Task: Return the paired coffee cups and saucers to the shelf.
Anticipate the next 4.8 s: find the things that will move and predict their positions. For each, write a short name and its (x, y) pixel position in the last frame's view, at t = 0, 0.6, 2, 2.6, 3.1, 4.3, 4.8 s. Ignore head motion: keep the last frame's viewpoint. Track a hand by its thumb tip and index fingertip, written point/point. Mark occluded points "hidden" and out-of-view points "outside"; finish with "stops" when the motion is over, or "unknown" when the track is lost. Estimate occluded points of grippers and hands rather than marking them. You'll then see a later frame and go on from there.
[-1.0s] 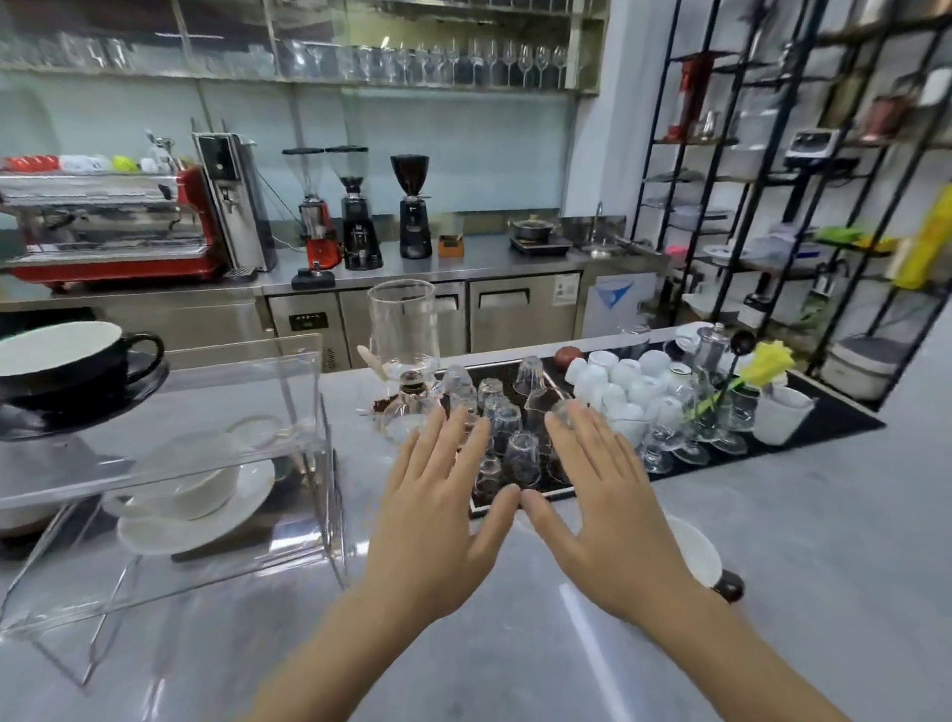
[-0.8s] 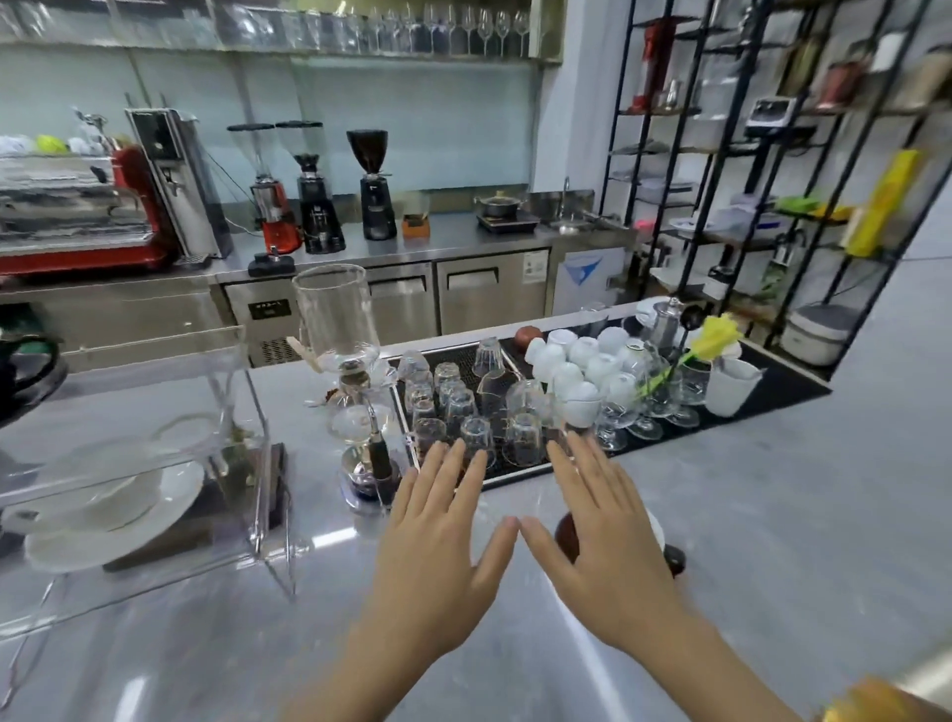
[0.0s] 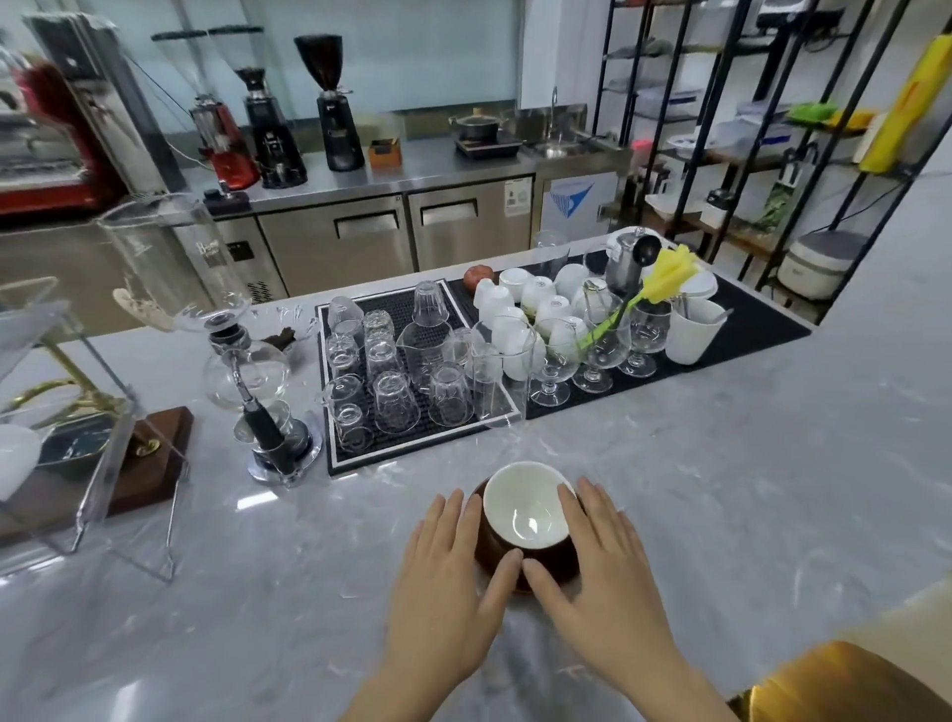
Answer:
brown coffee cup with saucer: (527, 521) (531, 518) (517, 526) (360, 501) (132, 501) outside outside
left hand: (517, 555)/(477, 480) (503, 517)/(457, 478) (485, 529)/(489, 529) (323, 514)/(320, 497) (73, 537)/(55, 495) outside outside
right hand: (530, 560)/(558, 481) (548, 513)/(573, 464) (548, 515)/(545, 485) (401, 478)/(389, 443) (207, 464)/(187, 418) outside outside

